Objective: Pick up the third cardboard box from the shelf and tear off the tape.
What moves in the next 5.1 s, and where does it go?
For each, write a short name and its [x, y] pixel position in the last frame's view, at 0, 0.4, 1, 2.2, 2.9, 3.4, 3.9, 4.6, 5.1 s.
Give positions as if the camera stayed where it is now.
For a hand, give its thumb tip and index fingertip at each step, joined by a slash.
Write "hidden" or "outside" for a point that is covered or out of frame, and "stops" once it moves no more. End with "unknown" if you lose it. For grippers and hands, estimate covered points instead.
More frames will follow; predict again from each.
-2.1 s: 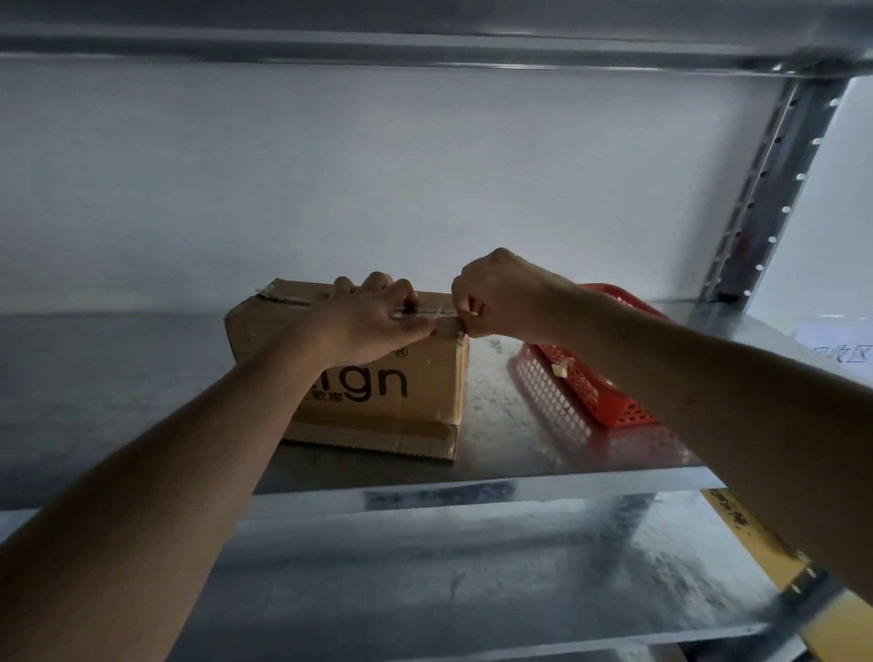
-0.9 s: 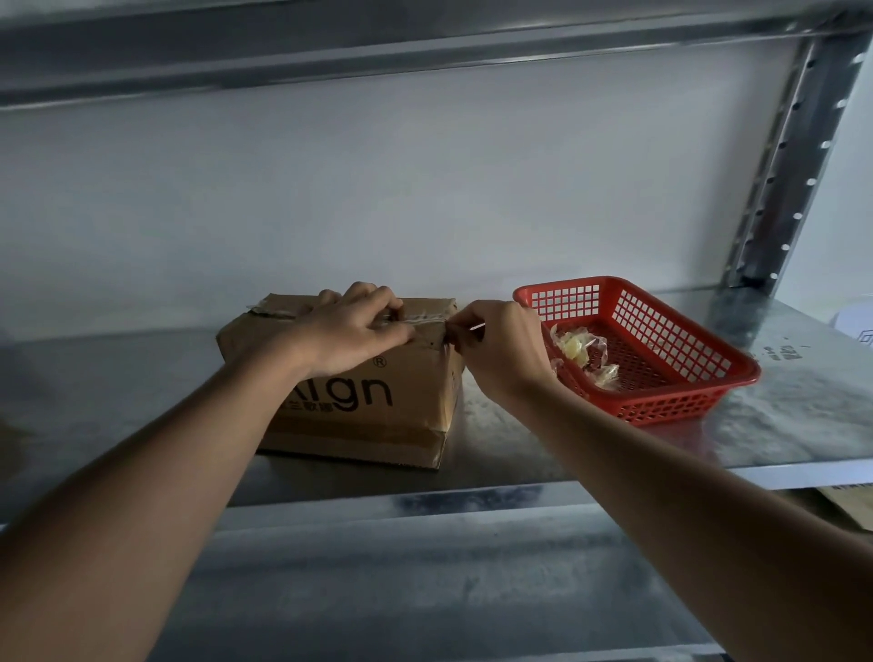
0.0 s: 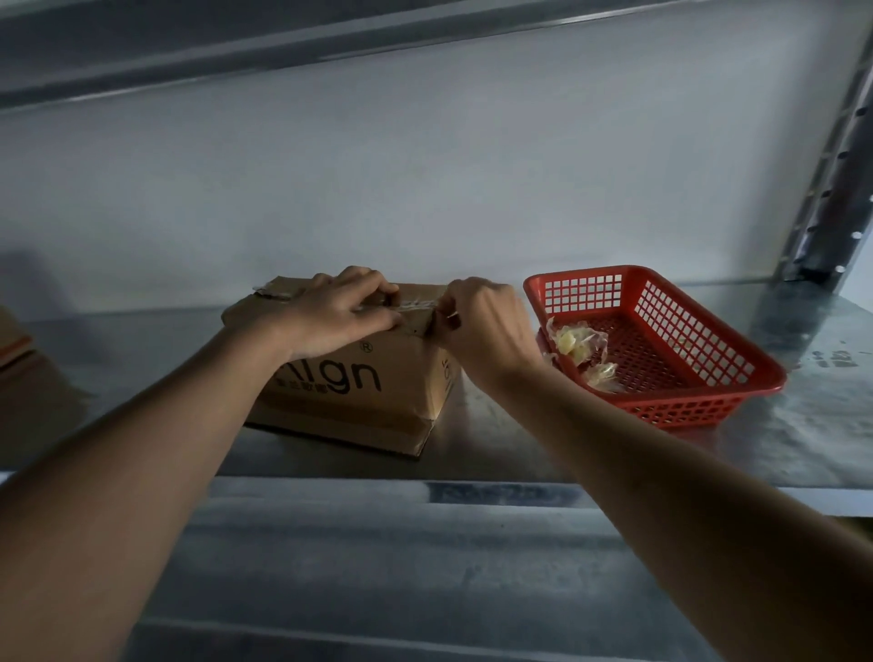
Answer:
brown Algn cardboard box with white label: [344, 364] [344, 365] [342, 364] [324, 365] [327, 365] [307, 382] [302, 390] [307, 387] [321, 397]
strip of clear packing tape: [428, 306] [431, 309] [432, 304] [409, 315] [370, 323] [324, 301] [316, 335] [312, 323] [302, 328]
left hand: [403, 308]/[404, 296] [409, 310]/[412, 292] [410, 306]/[423, 287] [403, 309]/[431, 309] [343, 328]/[343, 306] [303, 359]/[326, 300] [310, 360]/[316, 343] [322, 363]/[320, 335] [316, 365]/[309, 297]
right hand: [439, 321]/[446, 320] [452, 329]/[438, 322] [460, 302]/[455, 308] [416, 298]/[407, 304] [379, 301]/[379, 307] [355, 279]/[344, 279] [339, 321]/[302, 338] [326, 314]/[334, 315] [317, 318]/[295, 319]

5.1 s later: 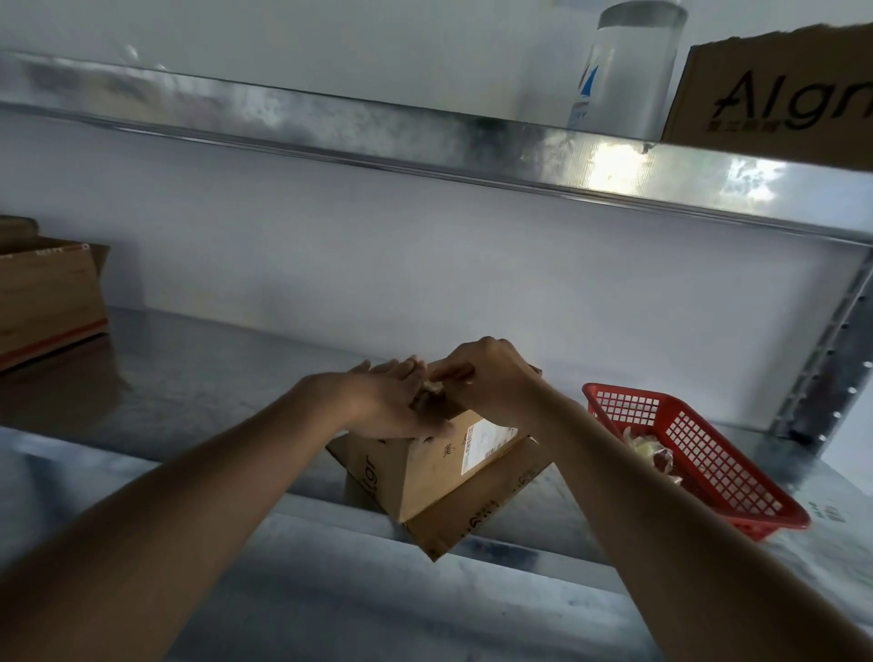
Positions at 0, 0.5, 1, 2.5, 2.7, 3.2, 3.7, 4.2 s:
strip of clear packing tape: [432, 388] [427, 388] [432, 368] [459, 379] [455, 386] [490, 376] [471, 385] [512, 378]
left hand: [452, 424]/[431, 362] [450, 426]/[436, 367] [426, 411]/[431, 373] [440, 399]/[455, 379] [450, 405]/[451, 389] [455, 411]/[443, 396] [466, 408]/[449, 401] [481, 412]/[489, 379]
right hand: [447, 383]/[428, 379] [429, 377]/[434, 383] [434, 370]/[440, 362] [470, 381]/[460, 371] [468, 380]/[458, 387] [507, 370]/[505, 356] [480, 381]/[468, 371] [512, 374]/[514, 358]

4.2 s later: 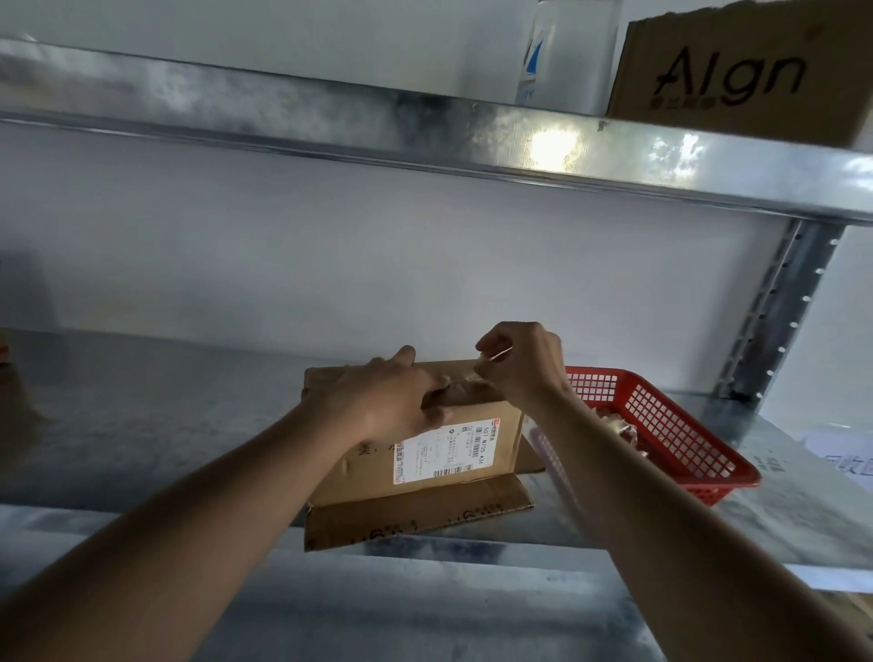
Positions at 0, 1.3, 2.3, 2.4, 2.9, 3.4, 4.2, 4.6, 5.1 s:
brown Algn cardboard box with white label: [413, 444] [412, 437] [407, 434] [410, 433] [413, 430] [407, 420] [419, 418] [469, 438] [476, 442]
strip of clear packing tape: [477, 371] [467, 374] [513, 382] [514, 378] [521, 375] [509, 384] [576, 392] [614, 427] hidden
left hand: [450, 410]/[454, 374] [466, 406]/[465, 377] [482, 410]/[475, 379] [485, 410]/[478, 380] [487, 410]/[481, 377] [479, 409]/[480, 384] [516, 405]/[504, 365] [582, 435]/[555, 385] [580, 433]/[536, 392]
right hand: [478, 366]/[478, 350] [471, 378]/[457, 367] [506, 359]/[523, 384] [509, 354]/[524, 378] [523, 361]/[540, 357] [516, 388]/[515, 375] [571, 397]/[581, 388] [621, 416]/[632, 406] [625, 407]/[615, 399]

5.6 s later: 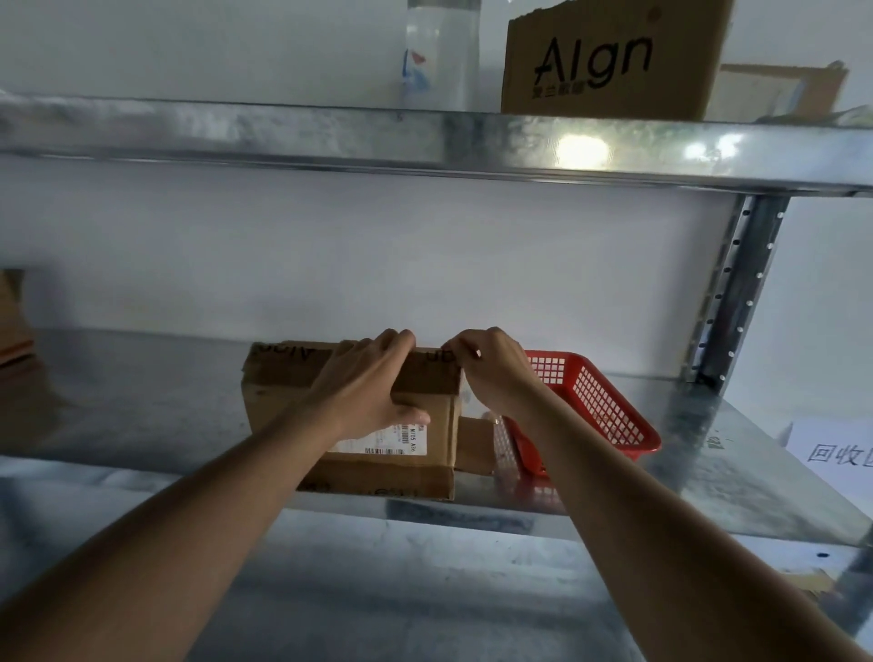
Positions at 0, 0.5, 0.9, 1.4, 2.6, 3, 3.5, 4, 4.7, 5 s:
brown Algn cardboard box with white label: [357, 415] [294, 406] [279, 383] [278, 384] [279, 353] [321, 380] [336, 421] [330, 430] stops
left hand: [430, 419]/[410, 357] [351, 430]/[325, 362] [297, 401]/[266, 419] [240, 391]/[215, 361] [191, 301]/[141, 293] [238, 364]/[214, 347] [277, 419]/[266, 390] [291, 443]/[303, 405] [269, 439]/[249, 399] [264, 441]/[253, 418]
right hand: [460, 341]/[449, 352] [381, 337]/[381, 328] [382, 318]/[394, 316] [361, 321]/[379, 326] [369, 323]/[443, 293] [405, 351]/[464, 333] [411, 414]/[417, 408] [329, 443]/[356, 403] [377, 432]/[413, 406] [380, 444]/[428, 430]

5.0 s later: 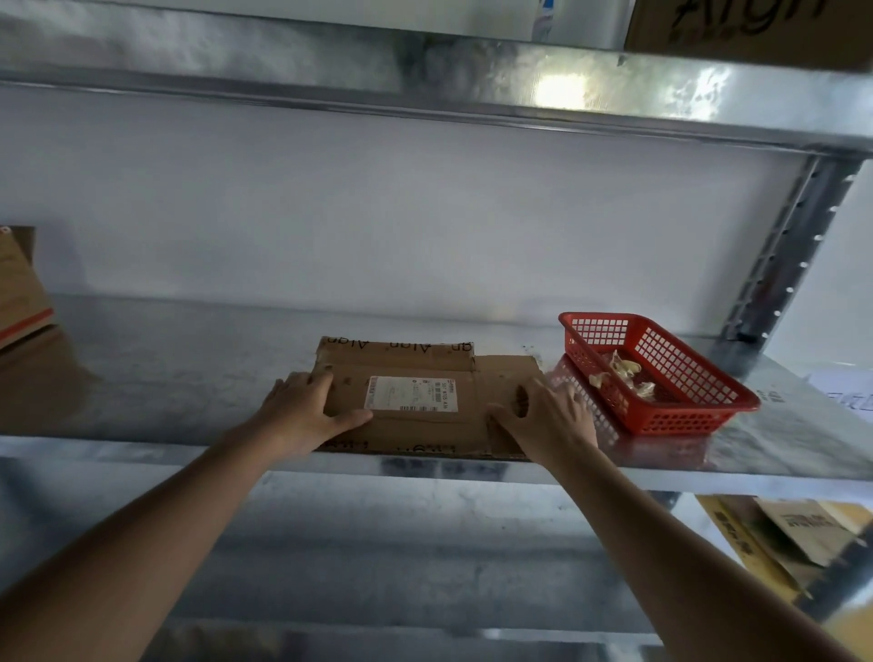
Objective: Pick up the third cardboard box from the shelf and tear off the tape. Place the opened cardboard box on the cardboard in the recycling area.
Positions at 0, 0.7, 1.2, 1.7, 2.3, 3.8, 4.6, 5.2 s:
brown Algn cardboard box with white label: [426, 399] [493, 443] outside outside outside [817, 534] [811, 536] [822, 528]
left hand: [373, 414]/[338, 389] [415, 478]/[362, 377] outside/[645, 541] outside outside [811, 554]/[784, 527] [831, 566]/[796, 524] [833, 551]/[804, 520]
right hand: [485, 412]/[523, 395] [571, 482]/[651, 421] outside outside outside [860, 546]/[860, 520] [844, 561]/[814, 516] [853, 546]/[836, 525]

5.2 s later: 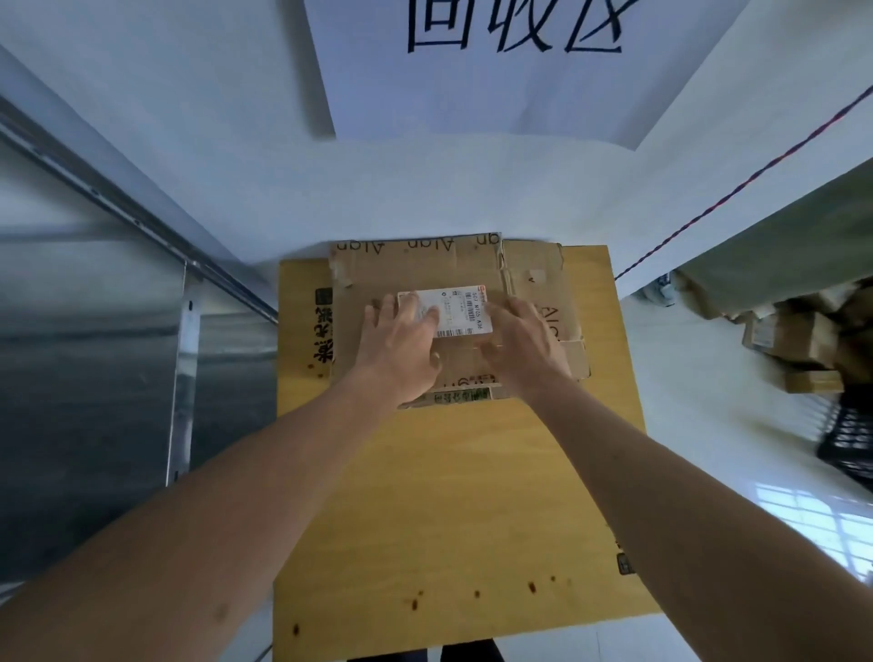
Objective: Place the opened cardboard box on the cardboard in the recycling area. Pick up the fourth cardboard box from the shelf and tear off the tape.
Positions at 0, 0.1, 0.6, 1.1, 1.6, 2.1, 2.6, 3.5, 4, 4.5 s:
left hand: [438, 354]/[433, 300] [437, 350]/[435, 298] [423, 390]/[414, 322] outside unknown
right hand: [480, 343]/[487, 303] [480, 334]/[484, 302] [464, 374]/[468, 321] outside unknown

